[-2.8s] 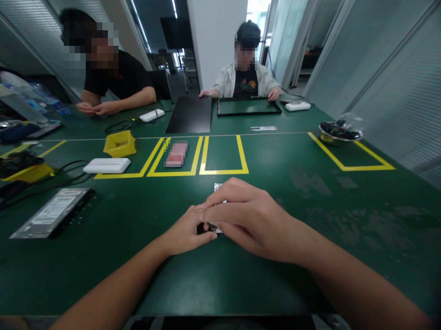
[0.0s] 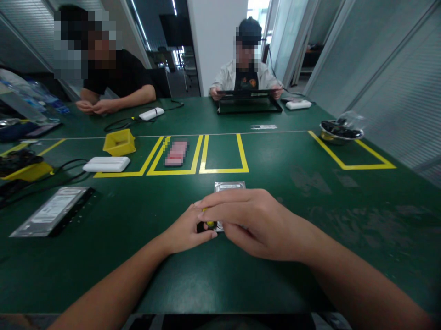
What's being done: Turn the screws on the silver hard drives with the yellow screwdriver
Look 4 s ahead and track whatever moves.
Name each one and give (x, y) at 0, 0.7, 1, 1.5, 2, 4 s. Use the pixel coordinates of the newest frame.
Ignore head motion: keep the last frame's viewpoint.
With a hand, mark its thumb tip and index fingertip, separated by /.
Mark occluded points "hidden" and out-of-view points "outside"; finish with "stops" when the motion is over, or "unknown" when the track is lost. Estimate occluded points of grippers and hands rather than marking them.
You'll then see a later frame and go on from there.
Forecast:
right hand: (227, 222)/(199, 223) (219, 227)/(197, 218) (219, 222)/(195, 219) (216, 223)/(200, 219) (217, 220)/(203, 218) (219, 220)/(199, 219)

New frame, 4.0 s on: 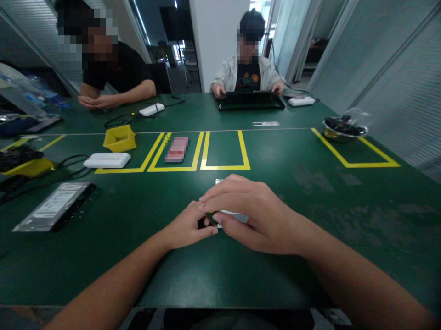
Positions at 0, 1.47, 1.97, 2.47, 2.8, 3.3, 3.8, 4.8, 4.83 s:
right hand: (221, 216)/(200, 215) (226, 213)/(199, 212) (223, 215)/(197, 215) (219, 217)/(202, 214) (224, 214)/(202, 220) (224, 216)/(204, 223) (219, 218)/(203, 216) (214, 217)/(209, 212) (214, 217)/(209, 212)

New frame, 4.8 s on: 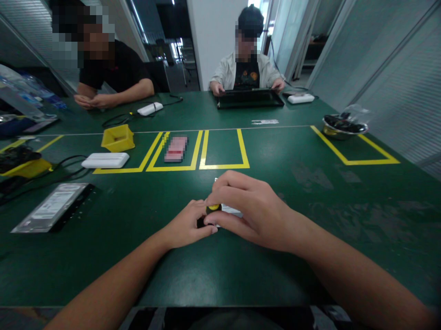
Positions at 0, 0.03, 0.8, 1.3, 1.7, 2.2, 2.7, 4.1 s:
yellow and black screwdriver: (213, 210) (213, 210) (211, 211) (212, 211) (211, 210) hidden (284, 161) (286, 185)
right hand: (213, 216)/(207, 211) (212, 216)/(208, 211) (214, 218)/(207, 212) (213, 219)/(207, 212) (213, 220)/(208, 212) (237, 204)/(219, 191) (275, 163)/(278, 158) (292, 199)/(288, 187)

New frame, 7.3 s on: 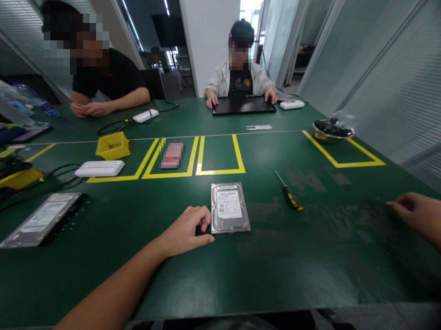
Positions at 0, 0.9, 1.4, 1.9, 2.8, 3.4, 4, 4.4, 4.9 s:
left hand: (214, 238)/(206, 228) (213, 239)/(207, 227) (213, 238)/(207, 228) (214, 239)/(207, 228) (213, 239)/(207, 228) (213, 240)/(206, 228) (198, 225)/(205, 223) (206, 216)/(208, 216) (246, 222)/(250, 218)
right hand: (387, 204)/(394, 208) (376, 201)/(380, 207) (374, 196)/(376, 200) (376, 196)/(377, 199) (367, 190)/(367, 189) (272, 197)/(276, 196) (249, 204)/(252, 205) (251, 207)/(253, 207) (251, 209)/(252, 209)

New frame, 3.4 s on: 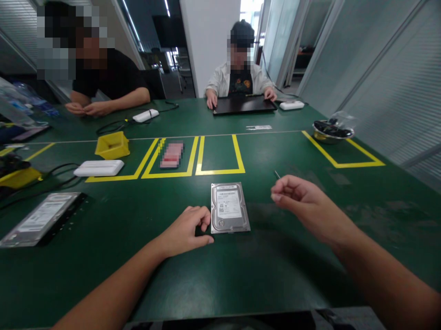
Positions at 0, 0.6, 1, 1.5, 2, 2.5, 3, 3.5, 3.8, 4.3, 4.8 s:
left hand: (213, 239)/(206, 228) (198, 225)/(204, 223) (205, 216)/(208, 216) (246, 221)/(250, 217) (253, 213)/(261, 209) (250, 218)/(259, 213) (247, 215)/(253, 210) (241, 206)/(246, 202) (245, 207)/(244, 207) (251, 228)/(250, 228) (252, 230)/(249, 230)
right hand: (272, 197)/(276, 196) (249, 204)/(251, 204) (251, 206)/(253, 206) (251, 208)/(252, 208) (254, 205)/(258, 202) (252, 209)/(257, 206) (253, 207)/(257, 205) (254, 208)/(256, 204) (255, 200)/(259, 200) (256, 201)/(259, 202) (256, 204)/(257, 206)

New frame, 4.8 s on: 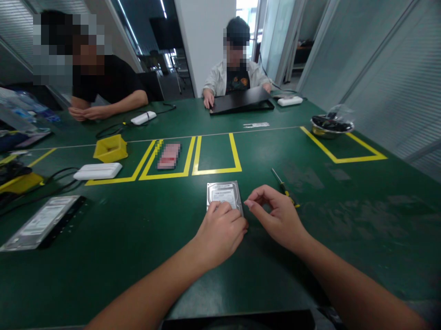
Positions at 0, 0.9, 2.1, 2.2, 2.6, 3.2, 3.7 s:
left hand: (246, 229)/(244, 229) (244, 230)/(243, 231) (243, 229)/(241, 230) (243, 228)/(241, 228) (243, 229)/(242, 227) (241, 230)/(242, 225) (242, 229)/(247, 217)
right hand: (248, 202)/(250, 204) (250, 204)/(251, 206) (254, 198)/(254, 199) (260, 192)/(259, 191) (285, 186)/(291, 184) (284, 191)/(292, 195) (281, 193)/(291, 197)

